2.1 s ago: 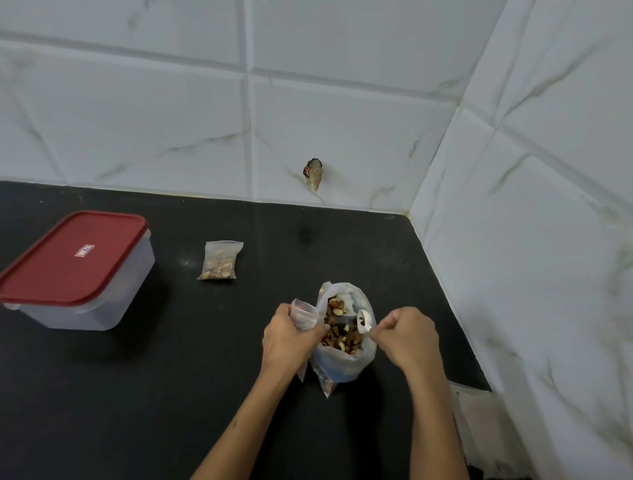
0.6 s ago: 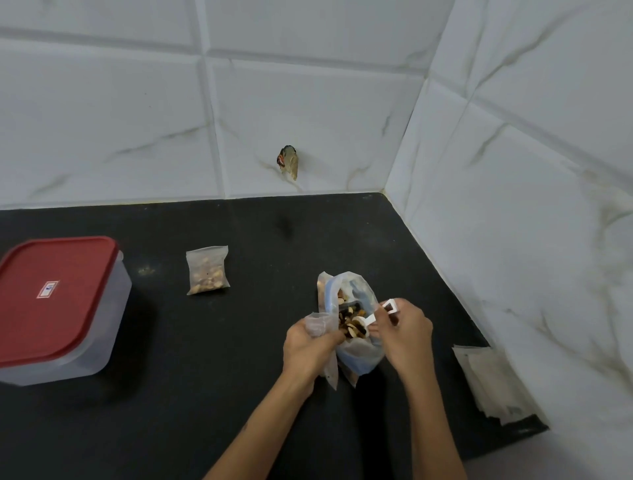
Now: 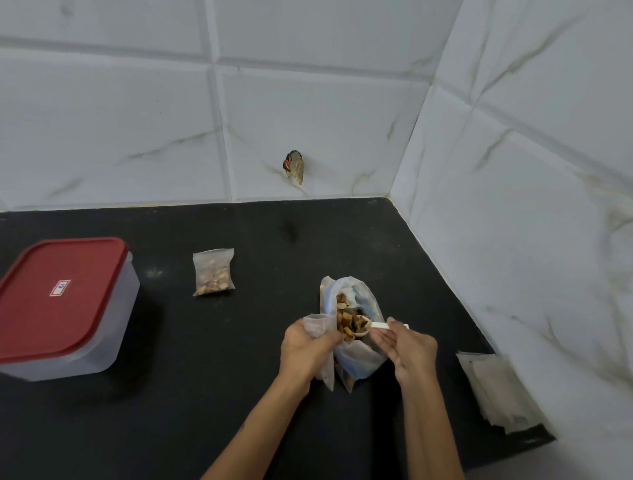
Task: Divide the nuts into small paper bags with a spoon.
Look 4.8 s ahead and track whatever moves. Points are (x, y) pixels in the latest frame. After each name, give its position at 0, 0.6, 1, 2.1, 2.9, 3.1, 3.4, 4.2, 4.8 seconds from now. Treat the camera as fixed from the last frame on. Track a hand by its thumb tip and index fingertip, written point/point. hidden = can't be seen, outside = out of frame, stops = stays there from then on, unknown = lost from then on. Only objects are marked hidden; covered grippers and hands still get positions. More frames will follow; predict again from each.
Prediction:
white plastic measuring spoon: (378, 325) (396, 302) (379, 279) (380, 293) (364, 306) (369, 318) (365, 319) (384, 305) (349, 285)
small translucent zip bag: (320, 338) (339, 309) (350, 299) (318, 298) (315, 326) (315, 327) (321, 329) (319, 309) (322, 301)
left hand: (342, 337)/(332, 324) (356, 309)/(337, 288) (368, 300)/(346, 281) (340, 301)/(320, 287) (327, 325)/(329, 313) (327, 326)/(327, 313) (334, 329)/(336, 314) (338, 314)/(317, 299) (347, 311)/(324, 287)
right hand: (385, 323)/(384, 324) (410, 298)/(410, 300) (392, 264)/(389, 264) (392, 283)/(394, 281) (365, 303)/(365, 303) (375, 316)/(374, 315) (372, 320)/(372, 322) (396, 306)/(398, 304) (347, 288)/(345, 283)

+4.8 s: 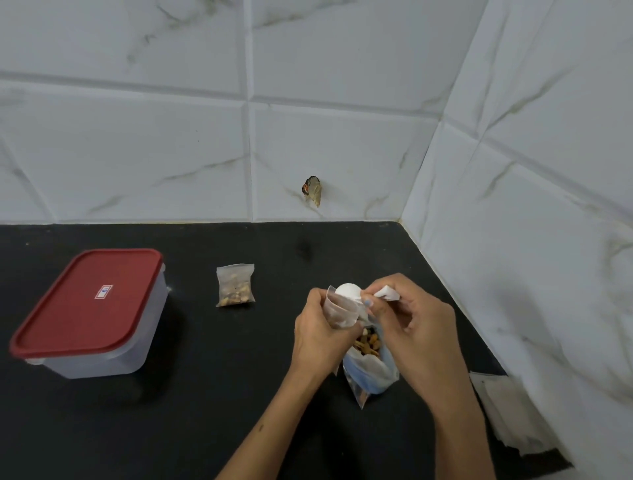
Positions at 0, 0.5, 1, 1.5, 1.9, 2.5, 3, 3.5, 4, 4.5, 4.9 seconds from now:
white plastic measuring spoon: (368, 296) (393, 304) (389, 334) (374, 341) (372, 338) (384, 298) (386, 292) (373, 346) (398, 353) stops
small translucent zip bag: (340, 313) (329, 317) (332, 351) (335, 358) (334, 353) (360, 321) (354, 315) (347, 319) (295, 315) (201, 322) (201, 332)
left hand: (363, 323)/(342, 301) (351, 323)/(330, 308) (354, 345)/(335, 336) (349, 355)/(345, 342) (353, 349)/(333, 336) (377, 320)/(355, 308) (375, 318)/(352, 303) (367, 299)/(348, 303) (293, 281)/(294, 292) (196, 295)/(209, 298) (203, 307)/(208, 305)
right hand: (366, 298)/(364, 294) (399, 295)/(400, 291) (391, 327)/(394, 325) (388, 342)/(388, 343) (387, 338)/(388, 340) (407, 292)/(406, 290) (405, 292)/(401, 289) (379, 351)/(375, 337) (314, 293)/(307, 293) (219, 297)/(213, 296) (225, 304)/(215, 302)

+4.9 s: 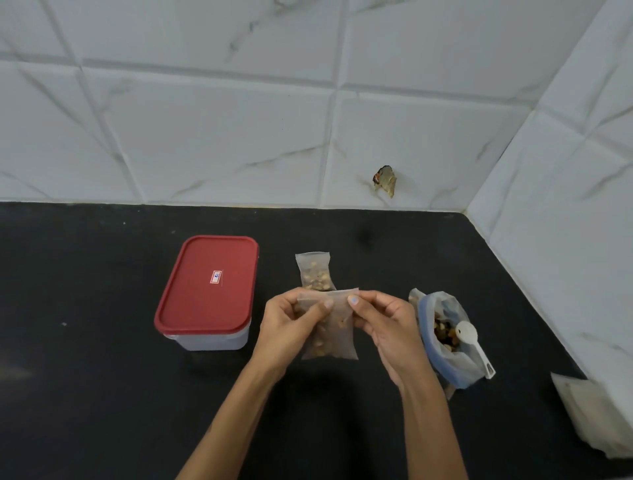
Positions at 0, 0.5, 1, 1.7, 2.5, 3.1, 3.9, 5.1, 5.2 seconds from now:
small translucent zip bag: (329, 325) (356, 311) (366, 301) (362, 304) (336, 325) (328, 300) (320, 292) stops
left hand: (327, 302)/(332, 300) (357, 284)/(355, 286) (365, 275)/(369, 274) (349, 287)/(352, 288) (326, 299)/(333, 305) (307, 280)/(312, 282) (294, 277)/(297, 273) (362, 264)/(359, 255) (400, 271)/(397, 259)
right hand: (349, 301)/(342, 298) (370, 284)/(365, 285) (372, 275)/(364, 277) (369, 279)/(368, 283) (339, 303)/(335, 309) (340, 280)/(335, 283) (338, 271)/(334, 270) (422, 268)/(420, 259) (460, 284)/(461, 273)

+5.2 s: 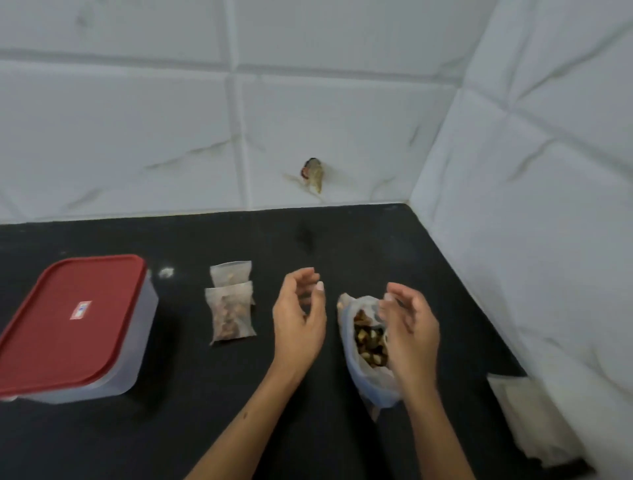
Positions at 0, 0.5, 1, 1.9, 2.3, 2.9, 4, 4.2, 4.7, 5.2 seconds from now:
white plastic measuring spoon: (418, 361) (418, 361) (418, 361) (418, 361) (418, 361) (418, 361) (400, 338) (388, 330) (387, 336) (392, 349)
small translucent zip bag: hidden (548, 427) (564, 438) (410, 365) (394, 371) (360, 358) (342, 348) stops
left hand: (318, 283)/(316, 270) (545, 397)/(552, 419) (574, 405)/(570, 424) (466, 404)/(424, 314) (404, 401)/(398, 335) (381, 364)/(365, 330) (366, 349)/(353, 339) (361, 351)/(356, 336) (364, 350)/(352, 333) (371, 353)/(356, 334)
right hand: (387, 296)/(387, 283) (599, 456)/(608, 468) (590, 469)/(589, 464) (454, 342)/(446, 343) (421, 365)/(415, 363) (437, 357)/(457, 347) (408, 353)/(409, 328) (394, 339)/(391, 324) (398, 339)/(393, 328) (405, 356)/(397, 349)

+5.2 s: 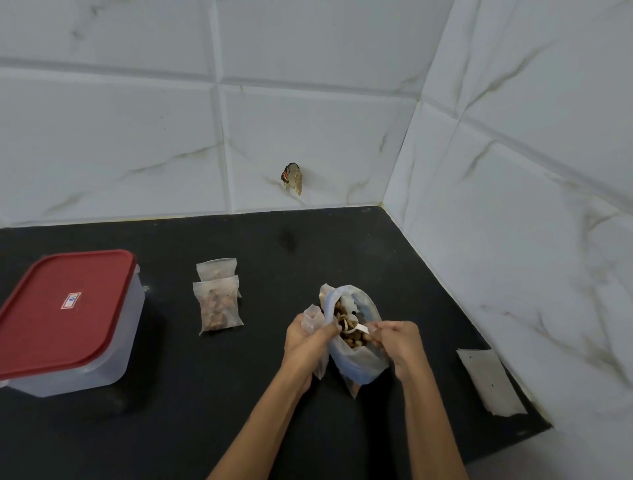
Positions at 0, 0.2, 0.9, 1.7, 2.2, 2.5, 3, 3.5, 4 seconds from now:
white plastic measuring spoon: (361, 328) (365, 325) (359, 338) (374, 297) (356, 297) (364, 306) (375, 322) (340, 317) (352, 328)
small translucent zip bag: (315, 331) (312, 322) (311, 328) (335, 309) (334, 302) (335, 302) (309, 321) stops
left hand: (341, 329)/(327, 316) (345, 321)/(320, 312) (331, 341)/(327, 319) (351, 319)/(331, 293) (356, 304)/(335, 285) (359, 308)/(336, 287) (335, 319)/(311, 311) (322, 327)/(317, 312) (325, 324)/(313, 310)
right hand: (372, 332)/(365, 327) (376, 331)/(369, 327) (367, 339)/(361, 339) (383, 300)/(374, 289) (360, 320)/(359, 294) (368, 304)/(359, 293) (376, 329)/(371, 312) (345, 326)/(341, 317) (362, 331)/(355, 321)

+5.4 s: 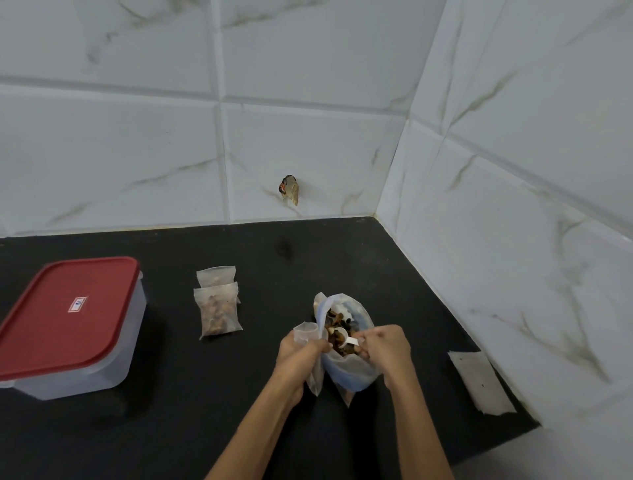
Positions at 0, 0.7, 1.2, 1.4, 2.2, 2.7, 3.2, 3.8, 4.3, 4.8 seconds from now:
white plastic measuring spoon: (350, 340) (365, 321) (339, 296) (336, 293) (373, 335) (354, 345) (357, 348) (359, 344) (371, 304) (339, 304)
small translucent zip bag: (310, 347) (308, 323) (320, 306) (319, 306) (304, 329) (306, 357) (312, 351) (312, 351) (326, 318) (323, 310)
left hand: (333, 349)/(318, 333) (331, 325)/(309, 312) (344, 307)/(320, 291) (343, 311)/(319, 292) (333, 328)/(302, 318) (325, 358)/(314, 352) (336, 355)/(321, 337) (337, 345)/(318, 335) (342, 319)/(326, 306) (348, 315)/(325, 296)
right hand: (364, 341)/(353, 336) (376, 333)/(365, 324) (357, 306)/(343, 297) (355, 305)/(342, 294) (378, 335)/(371, 324) (358, 348)/(362, 334) (370, 349)/(358, 346) (369, 358)/(356, 346) (382, 314)/(371, 298) (350, 318)/(349, 297)

